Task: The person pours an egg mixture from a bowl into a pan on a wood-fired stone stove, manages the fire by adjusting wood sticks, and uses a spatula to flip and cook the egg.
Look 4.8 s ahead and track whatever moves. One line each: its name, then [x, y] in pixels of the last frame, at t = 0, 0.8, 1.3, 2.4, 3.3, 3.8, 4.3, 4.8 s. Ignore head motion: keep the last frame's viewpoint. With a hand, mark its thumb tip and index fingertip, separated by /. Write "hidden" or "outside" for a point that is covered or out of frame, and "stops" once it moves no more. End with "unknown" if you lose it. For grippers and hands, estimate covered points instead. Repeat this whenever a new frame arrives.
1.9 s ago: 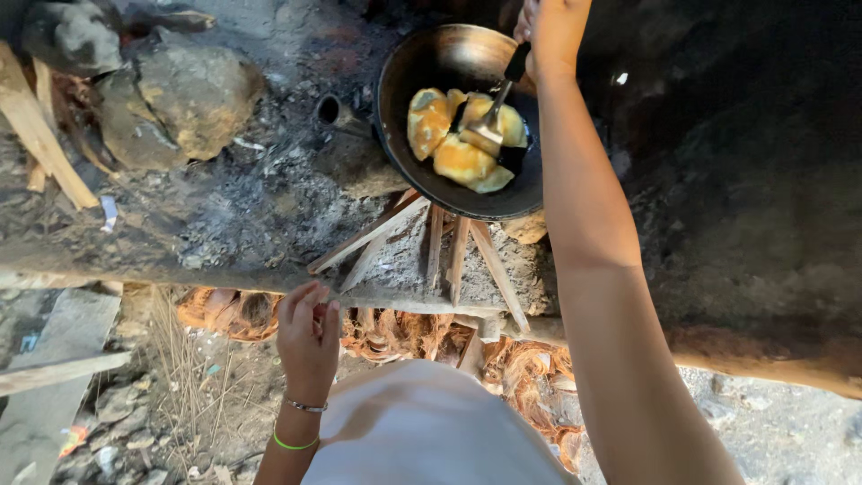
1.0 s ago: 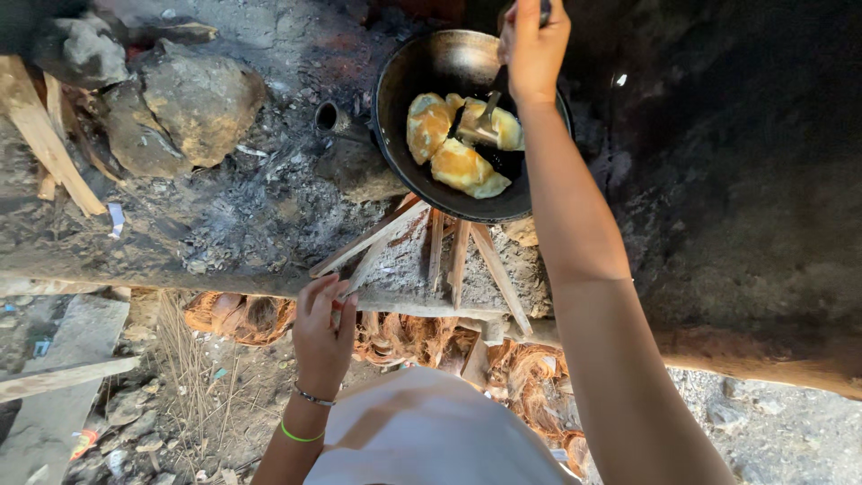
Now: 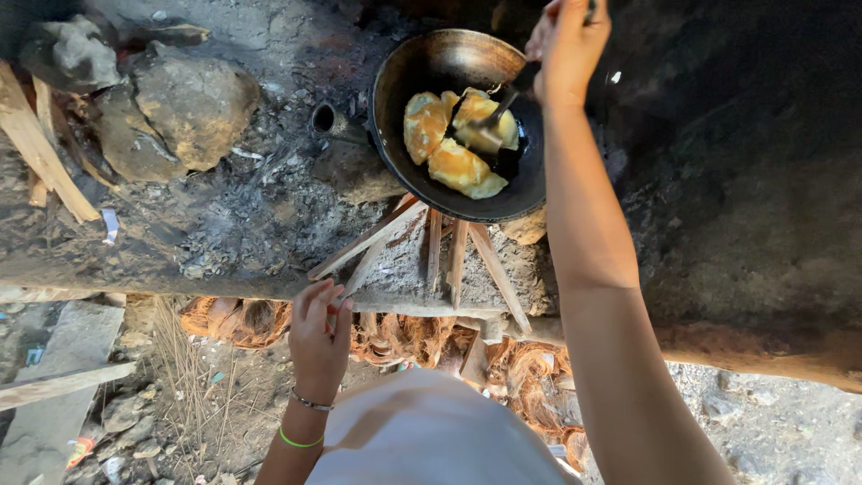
metal spatula with black handle: [508, 100] [544, 66] [458, 67] [488, 166] [464, 234] [386, 274] [411, 218] [577, 132]
oblong fried egg piece: [463, 168] [463, 168] [463, 168] [444, 168] [484, 159] stops
left hand: [347, 302]/[340, 289] [350, 305]/[340, 292] [346, 310]/[336, 295] [328, 310]/[321, 295] [348, 313]/[342, 298] [391, 317]/[409, 312] [431, 285]/[429, 268] [443, 292]/[437, 258]
right hand: outside/[562, 14] outside outside/[473, 14] [568, 72]/[567, 96] [516, 290]/[520, 286] [341, 436]/[358, 411] [425, 382]/[438, 330] [609, 202]/[633, 180]

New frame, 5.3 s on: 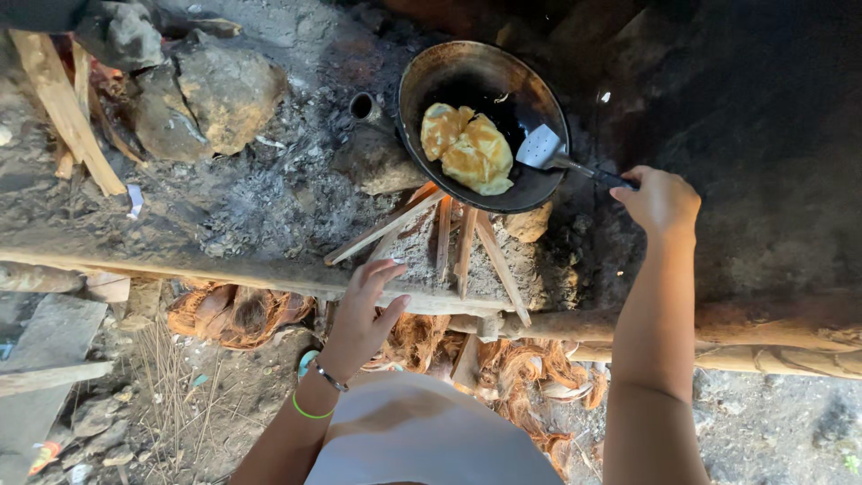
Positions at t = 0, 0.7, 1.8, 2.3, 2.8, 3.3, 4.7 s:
metal spatula with black handle: [574, 166] [542, 167] [552, 148] [531, 163] [566, 155] [545, 166] [581, 181]
squarish fried egg piece: [486, 141] [497, 136] [488, 149] [494, 148] [501, 146] [501, 142] [518, 131]
right hand: [615, 193]/[628, 180] [584, 196]/[584, 191] [598, 191]/[609, 169] [573, 197]/[579, 175] [608, 198]/[620, 175] [583, 204]/[593, 184] [639, 207]/[636, 200]

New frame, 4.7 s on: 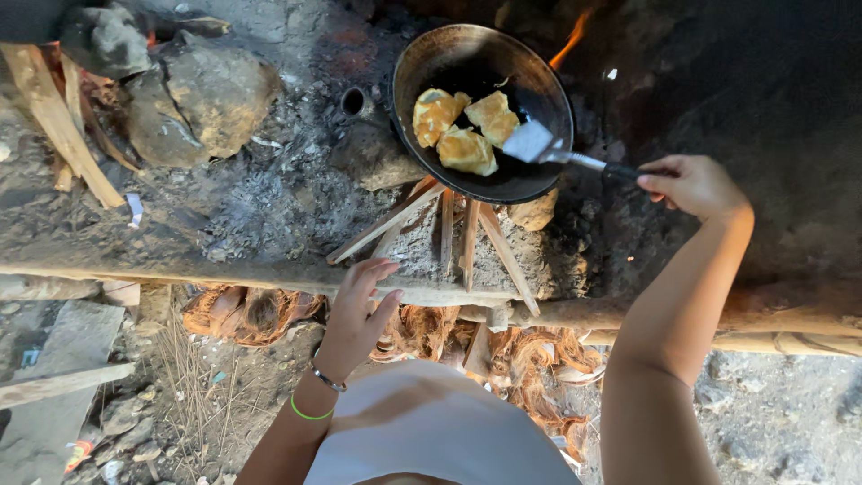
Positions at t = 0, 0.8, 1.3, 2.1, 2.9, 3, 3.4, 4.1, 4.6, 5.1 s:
metal spatula with black handle: [579, 159] [508, 183] [509, 168] [514, 185] [568, 182] [561, 181] [536, 145] [544, 153] [548, 105] [543, 113]
squarish fried egg piece: [493, 117] [493, 117] [493, 117] [493, 117] [493, 117] [493, 117] [493, 117] [494, 120] [480, 128] [480, 128]
oblong fried egg piece: [466, 151] [474, 145] [477, 121] [483, 162] [476, 163] stops
right hand: [640, 184]/[637, 176] [553, 215]/[553, 214] [548, 218]/[556, 207] [560, 253]/[531, 253] [638, 188]/[624, 181] [617, 191]/[606, 184] [613, 164]/[591, 155] [619, 172]/[598, 151] [601, 136]/[585, 113] [602, 140]/[595, 114]

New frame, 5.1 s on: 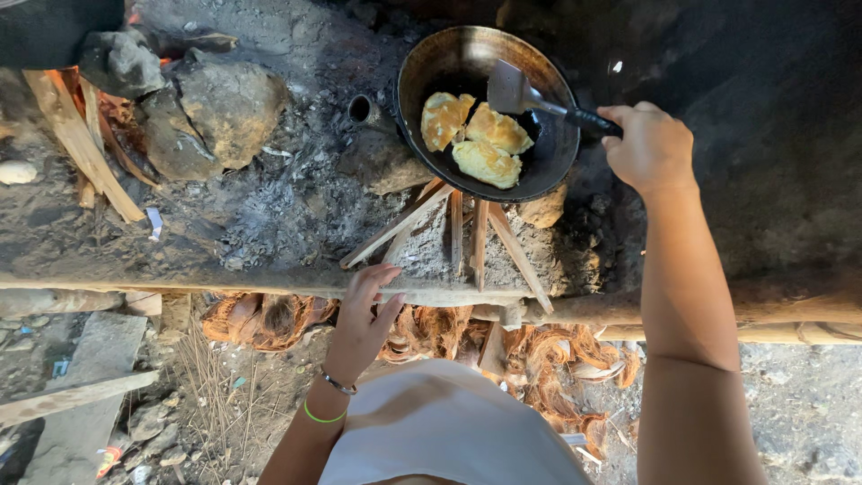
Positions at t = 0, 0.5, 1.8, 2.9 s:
metal spatula with black handle: [550, 108] [560, 112] [539, 178] [222, 347]
left hand: [401, 296]/[398, 270] [404, 297]/[401, 270] [444, 299]/[438, 274] outside/[204, 478]
right hand: [611, 133]/[603, 107] [611, 155]/[617, 130] [584, 260]/[593, 238] [321, 396]/[312, 383]

